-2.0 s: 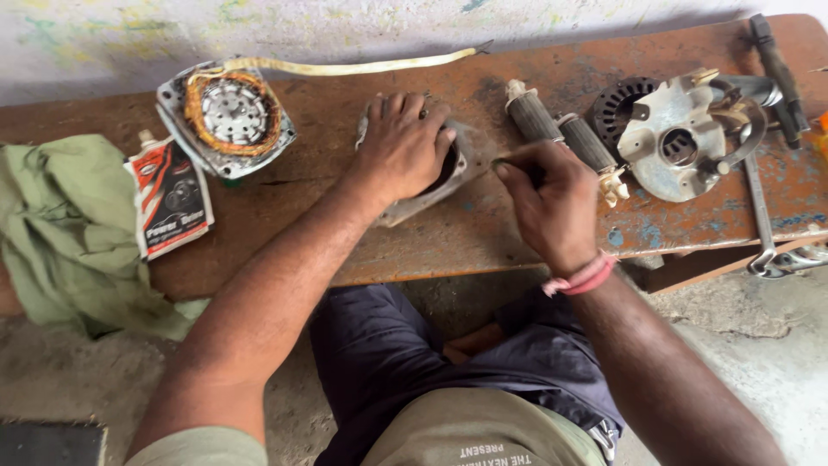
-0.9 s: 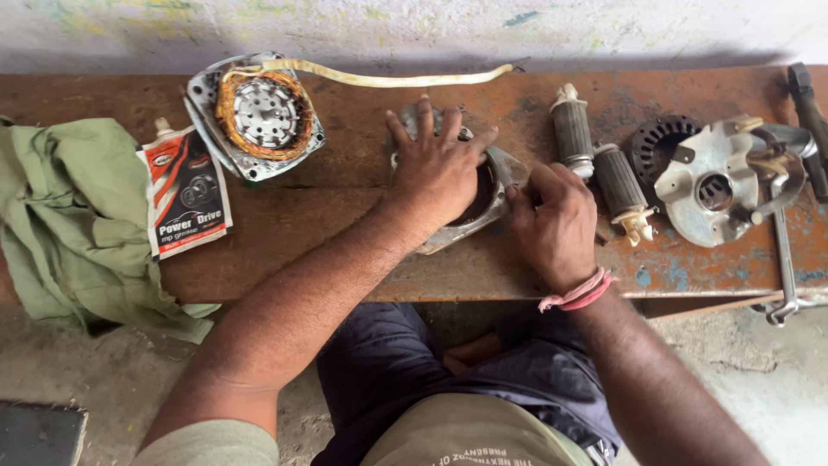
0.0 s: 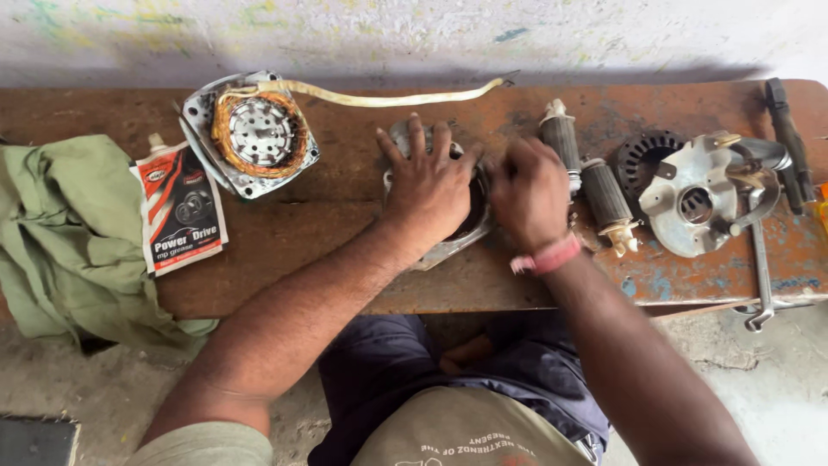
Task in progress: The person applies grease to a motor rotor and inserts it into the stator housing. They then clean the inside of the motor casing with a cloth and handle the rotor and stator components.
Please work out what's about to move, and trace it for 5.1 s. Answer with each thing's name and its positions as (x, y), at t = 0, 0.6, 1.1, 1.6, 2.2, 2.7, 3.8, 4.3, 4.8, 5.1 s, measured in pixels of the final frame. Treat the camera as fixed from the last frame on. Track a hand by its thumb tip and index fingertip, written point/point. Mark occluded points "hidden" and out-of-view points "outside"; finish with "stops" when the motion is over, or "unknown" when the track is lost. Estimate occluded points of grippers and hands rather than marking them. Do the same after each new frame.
right hand: (496, 170)/(515, 178) (494, 186)/(513, 191) (505, 194)/(525, 202) (501, 177)/(513, 184) (495, 183)/(509, 189) (496, 194)/(510, 197) (498, 166)/(509, 171) (495, 175)/(506, 174) (498, 194)/(511, 196) (490, 167)/(504, 169)

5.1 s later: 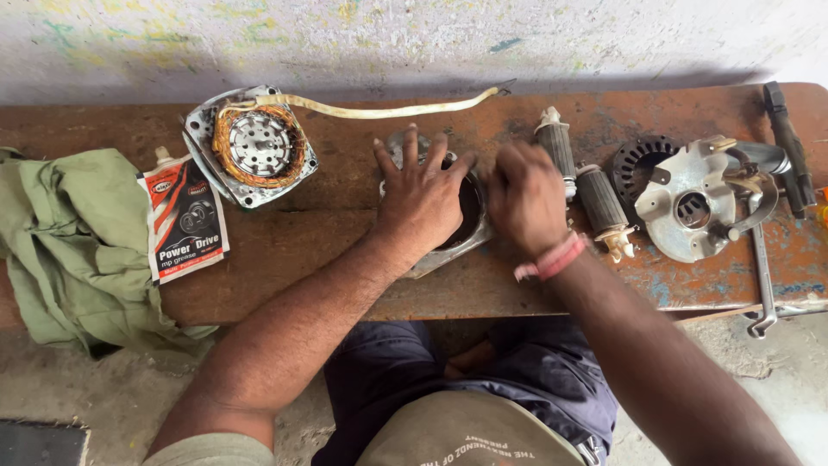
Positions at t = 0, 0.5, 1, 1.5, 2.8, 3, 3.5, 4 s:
folded green-backed sandpaper: (502, 206) (497, 193) (499, 205) (497, 195) (492, 221) (495, 232) (492, 195) (489, 227)
left hand: (450, 192)/(468, 151) (461, 192)/(460, 141) (459, 194)/(463, 144) (461, 191)/(458, 144) (458, 176)/(429, 132) (452, 174)/(427, 134) (443, 171)/(424, 134) (436, 174)/(421, 136)
right hand: (490, 174)/(504, 177) (490, 191)/(509, 191) (492, 198)/(511, 202) (494, 196)/(513, 196) (486, 220)/(504, 224) (493, 233)/(504, 231) (479, 200)/(512, 211) (478, 219)/(509, 229)

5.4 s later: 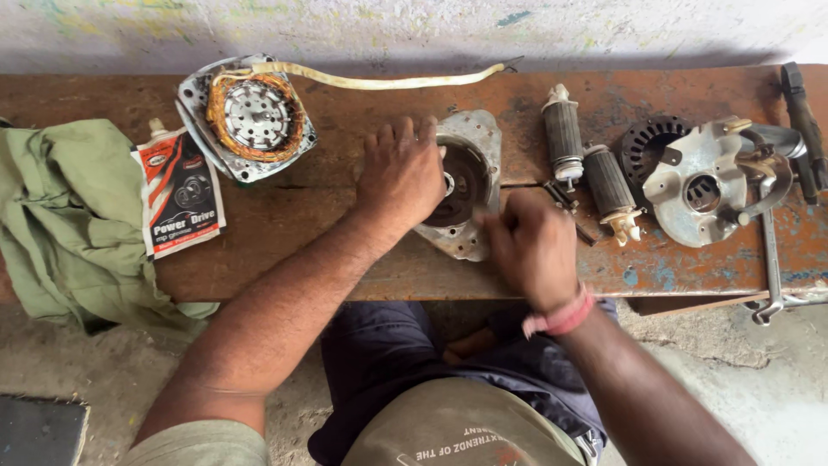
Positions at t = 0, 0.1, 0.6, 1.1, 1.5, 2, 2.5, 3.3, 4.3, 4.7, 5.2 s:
folded green-backed sandpaper: (489, 214) (493, 168) (489, 176) (484, 214) (490, 205) (483, 227) (484, 220) (486, 226) (488, 165) (488, 164) (488, 203)
left hand: (438, 157)/(426, 119) (439, 157)/(428, 120) (430, 151)/(420, 115) (434, 150)/(426, 116) (428, 151)/(426, 117) (421, 158)/(424, 116) (424, 156)/(422, 118) (422, 158)/(423, 116) (429, 158)/(425, 118) (423, 157)/(422, 118) (422, 154)/(425, 114)
right hand: (480, 207)/(512, 222) (485, 185)/(515, 201) (476, 190)/(508, 204) (473, 204)/(506, 217) (477, 196)/(511, 209) (475, 211)/(508, 221) (473, 210)/(508, 223) (475, 209)/(509, 218) (475, 181)/(510, 191) (476, 177)/(509, 191) (472, 189)/(506, 201)

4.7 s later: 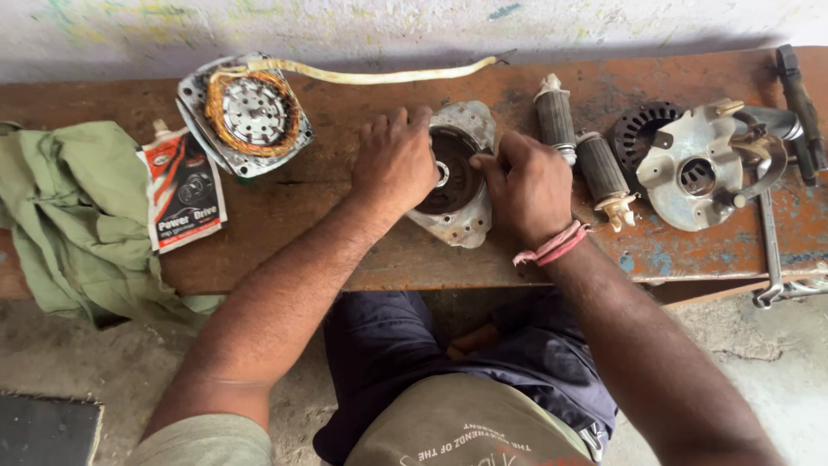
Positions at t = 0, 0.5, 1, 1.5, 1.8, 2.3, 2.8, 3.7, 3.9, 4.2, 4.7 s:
folded green-backed sandpaper: (485, 158) (486, 196) (528, 205) (533, 224) (527, 201) (506, 181) (501, 190) hidden hidden hidden (563, 184)
left hand: (421, 154)/(420, 115) (421, 151)/(423, 112) (437, 139)/(429, 103) (462, 148)/(475, 94) (452, 147)/(415, 89) (462, 162)/(423, 104) (461, 164)/(445, 108) (460, 160)/(439, 105) (461, 164)/(440, 107) (460, 161)/(442, 106) (508, 185)/(500, 162)
right hand: (473, 171)/(507, 183) (469, 182)/(504, 193) (523, 168)/(532, 188) (535, 196)/(548, 208) (527, 194)/(535, 190) (497, 182)/(517, 183) (491, 177)/(510, 182) (489, 158)/(508, 164) (490, 157)/(508, 163) (495, 140)/(511, 144) (576, 152)/(576, 129)

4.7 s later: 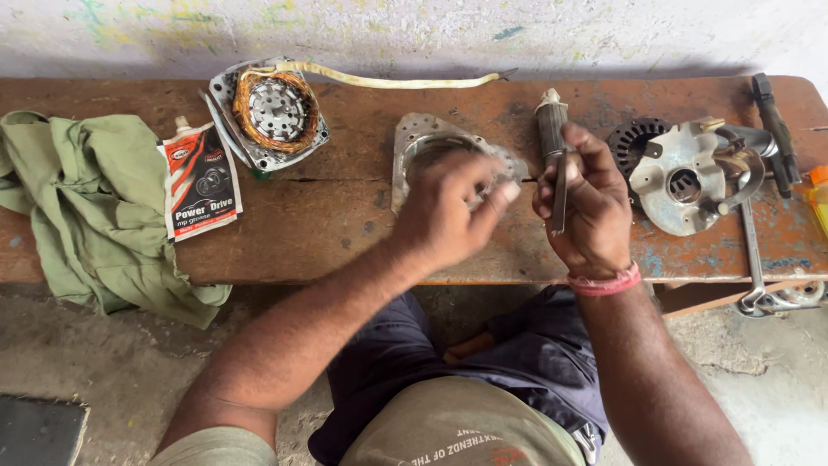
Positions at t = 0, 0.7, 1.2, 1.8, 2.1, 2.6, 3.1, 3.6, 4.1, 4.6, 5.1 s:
folded green-backed sandpaper: (559, 194) (536, 222) (538, 189) (506, 193) (506, 200) (503, 170) (503, 200) (506, 195) (506, 170) (507, 145) (506, 165)
left hand: (508, 193)/(500, 172) (517, 222)/(518, 219) (432, 135)/(400, 86) (425, 147)/(395, 113) (427, 149)/(398, 116) (430, 154)/(402, 118) (428, 151)/(400, 119) (426, 143)/(397, 110) stops
right hand: (571, 164)/(571, 143) (566, 184)/(534, 204) (543, 192)/(544, 184) (496, 191)/(520, 197) (500, 202)/(524, 208) (493, 172)/(520, 175) (496, 188)/(522, 195) (493, 179)/(522, 191) (497, 163)/(520, 169) (498, 152)/(521, 161) (499, 161)/(519, 167)

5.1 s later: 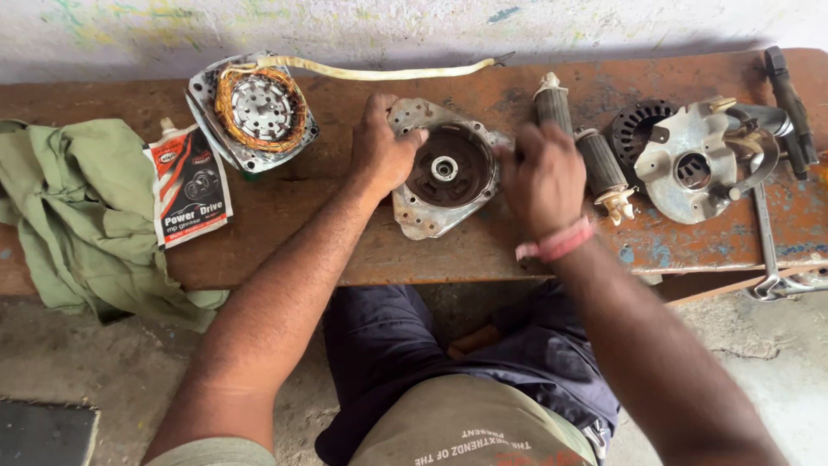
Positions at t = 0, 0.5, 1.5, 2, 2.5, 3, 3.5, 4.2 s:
folded green-backed sandpaper: (506, 153) (505, 174) (502, 167) (501, 143) (498, 126) (500, 123) (516, 146) (540, 181)
right hand: (499, 150)/(520, 156) (496, 163)/(519, 171) (494, 159)/(515, 163) (497, 140)/(514, 148) (488, 124)/(508, 129) (492, 122)/(510, 127) (491, 129)/(508, 134) (530, 179)/(547, 188)

